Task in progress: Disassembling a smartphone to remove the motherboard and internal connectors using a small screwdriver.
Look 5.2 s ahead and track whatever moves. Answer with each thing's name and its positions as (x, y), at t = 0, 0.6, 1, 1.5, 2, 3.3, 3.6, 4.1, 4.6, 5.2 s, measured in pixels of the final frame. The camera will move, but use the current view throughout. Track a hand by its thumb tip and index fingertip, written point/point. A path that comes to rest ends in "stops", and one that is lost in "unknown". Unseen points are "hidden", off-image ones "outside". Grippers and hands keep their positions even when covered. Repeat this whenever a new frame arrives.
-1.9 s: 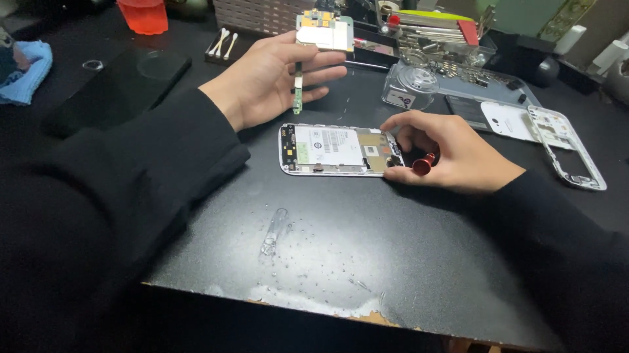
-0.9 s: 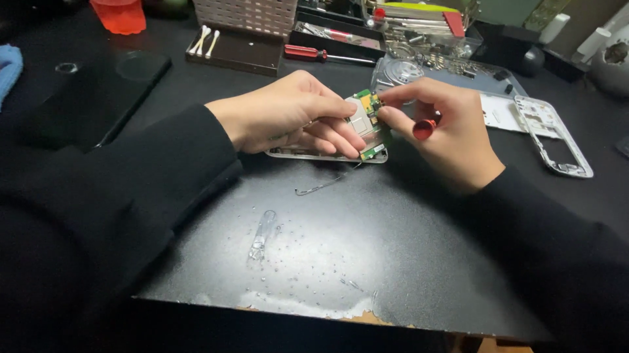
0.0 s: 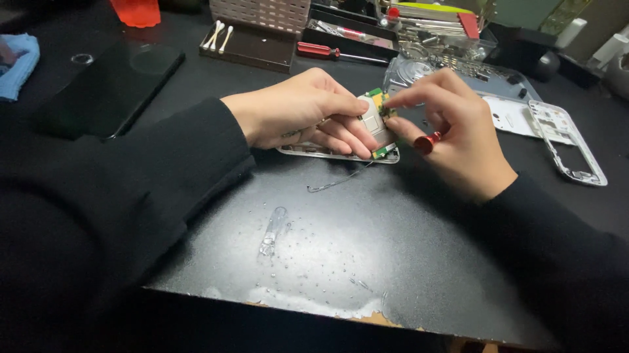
green smartphone motherboard: (376, 122) (374, 133) (376, 136) (378, 137) (377, 138) (376, 133) (374, 131) (373, 131) (384, 128) (387, 110)
red precision screwdriver with round cap: (429, 142) (412, 143) (410, 141) (412, 138) (411, 135) (411, 137) (405, 140) (411, 138) (437, 122) (482, 96)
left hand: (376, 105)/(372, 141) (374, 117)/(365, 146) (374, 122)/(368, 151) (377, 122)/(368, 150) (373, 122)/(368, 151) (370, 116)/(368, 143) (371, 115)/(366, 142) (371, 116)/(367, 141) (371, 113)/(370, 132) (368, 98)/(377, 117)
right hand: (388, 121)/(388, 105) (386, 133)/(383, 127) (385, 131)/(386, 130) (381, 133)/(385, 128) (392, 134)/(386, 134) (385, 134)/(388, 133) (395, 137)/(395, 131) (384, 132)/(393, 123) (389, 127)/(388, 127) (419, 100)/(422, 115)

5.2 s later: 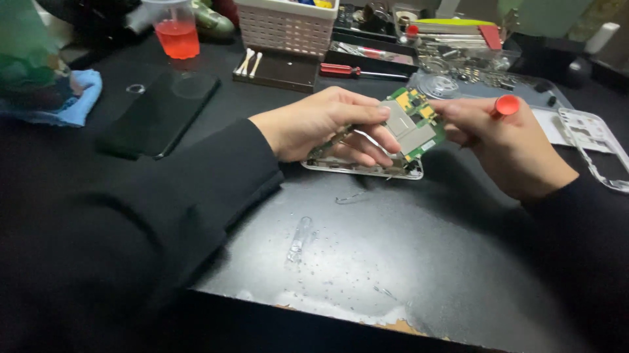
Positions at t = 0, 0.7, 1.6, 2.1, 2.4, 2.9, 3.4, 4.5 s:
green smartphone motherboard: (410, 124) (412, 123) (407, 120) (405, 115) (407, 109) (405, 105) (409, 100) (412, 80)
red precision screwdriver with round cap: (504, 107) (508, 103) (493, 119) (478, 136) (479, 133) (464, 146) (466, 148) (476, 142)
left hand: (391, 114)/(401, 130) (394, 113)/(398, 139) (391, 108)/(393, 127) (381, 102)/(401, 133) (380, 99)/(400, 127) (376, 106)/(363, 107) (378, 95)/(364, 108) (379, 86)/(411, 85)
right hand: (442, 113)/(445, 127) (472, 104)/(465, 92) (465, 119)/(457, 105) (445, 116)/(433, 99) (443, 112)/(432, 101) (418, 145)/(425, 91) (421, 139)/(431, 80) (434, 125)/(446, 67)

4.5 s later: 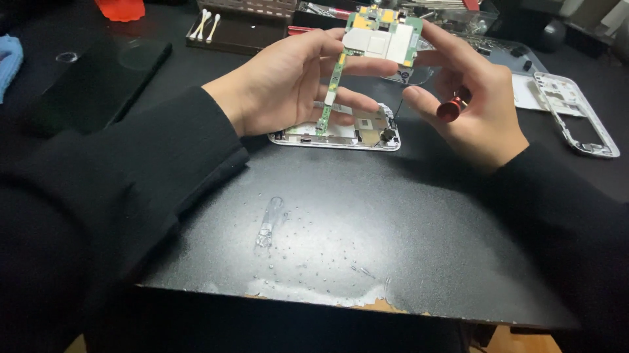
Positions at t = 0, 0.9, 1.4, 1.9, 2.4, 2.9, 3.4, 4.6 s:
green smartphone motherboard: (382, 38) (371, 27) (371, 28) (385, 21) (386, 26) (389, 32) (384, 34) (384, 36)
red precision screwdriver with round cap: (452, 108) (445, 112) (442, 111) (444, 103) (439, 97) (457, 97) (446, 98) (443, 107)
left hand: (345, 46)/(382, 45) (340, 31)/(321, 55) (336, 36)/(316, 45) (367, 30)/(399, 34) (368, 30)/(382, 45) (362, 47)/(357, 71) (361, 42)/(336, 72) (351, 34)/(343, 58)
right hand: (408, 91)/(420, 22) (402, 97)/(405, 32) (399, 97)/(407, 47) (395, 93)/(402, 21) (387, 66)/(432, 109) (413, 57)/(396, 83) (407, 61)/(408, 87) (405, 75)/(403, 96)

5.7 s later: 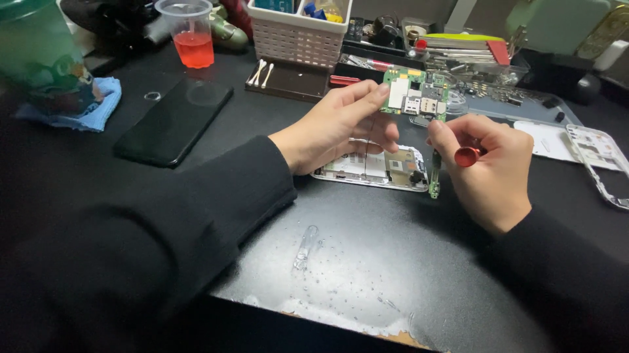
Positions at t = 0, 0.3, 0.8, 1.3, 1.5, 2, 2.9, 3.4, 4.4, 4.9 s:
green smartphone motherboard: (416, 93) (424, 91) (426, 89) (425, 92) (420, 96) (402, 109) (400, 114) (397, 115) (402, 110) (405, 108)
red precision screwdriver with round cap: (469, 155) (471, 154) (475, 159) (471, 160) (469, 159) (459, 162) stops
left hand: (389, 88)/(388, 110) (393, 97)/(392, 110) (396, 101)/(388, 120) (391, 100)/(390, 116) (393, 102)/(390, 105) (390, 95)/(382, 110) (390, 90)/(365, 123) (386, 89)/(358, 123) (392, 100)/(370, 120) (385, 92)/(369, 119)
right hand: (435, 126)/(434, 144) (441, 122)/(444, 148) (442, 121)/(445, 150) (437, 123)/(443, 153) (436, 124)/(440, 154) (427, 133)/(430, 159) (426, 136)/(433, 162) (422, 141)/(426, 166) (427, 134)/(429, 156) (428, 135)/(431, 155)

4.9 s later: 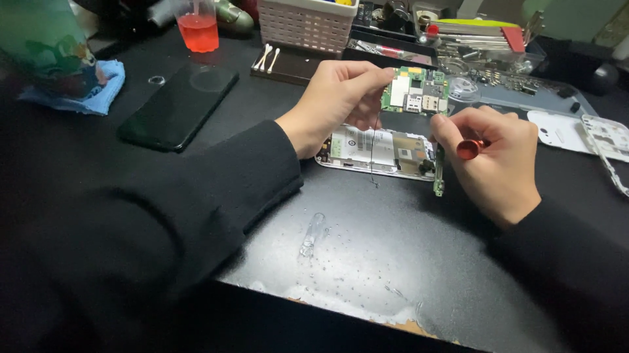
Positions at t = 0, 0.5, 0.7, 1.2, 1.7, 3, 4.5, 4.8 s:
left hand: (397, 73)/(379, 102) (406, 99)/(403, 82) (407, 93)/(403, 81) (409, 97)/(407, 86) (407, 90)/(408, 88) (403, 85)/(394, 105) (406, 84)/(405, 95) (404, 86)/(408, 93)
right hand: (439, 120)/(441, 141) (442, 117)/(439, 135) (439, 115)/(440, 130) (437, 119)/(448, 148) stops

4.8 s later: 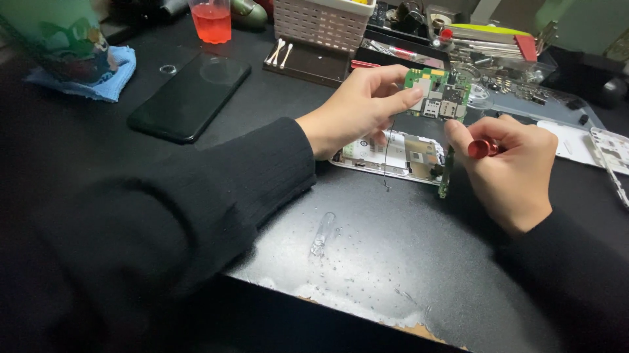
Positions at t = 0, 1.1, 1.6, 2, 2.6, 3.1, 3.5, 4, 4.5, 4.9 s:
green smartphone motherboard: (437, 94) (439, 91) (446, 80) (440, 80) (440, 87) (440, 80) (444, 87) (428, 83) (431, 86) (426, 82)
red precision screwdriver with round cap: (483, 148) (487, 145) (486, 145) (478, 151) (573, 146) (567, 123) (551, 123) (512, 123) (514, 121) (526, 119)
left hand: (424, 89)/(426, 97) (417, 90)/(422, 90) (415, 87)/(417, 78) (415, 77)/(420, 81) (416, 85)/(410, 104) (414, 82)/(407, 99) (416, 86)/(411, 103) (412, 83)/(400, 95) (434, 90)/(417, 91) (427, 86)/(409, 87)
right hand: (454, 125)/(462, 155) (456, 121)/(464, 154) (456, 114)/(455, 131) (448, 123)/(448, 128) outside/(537, 93) (582, 87)/(532, 106) (554, 89)/(520, 110) (490, 107)/(479, 109) (500, 102)/(486, 112) (517, 91)/(505, 104)

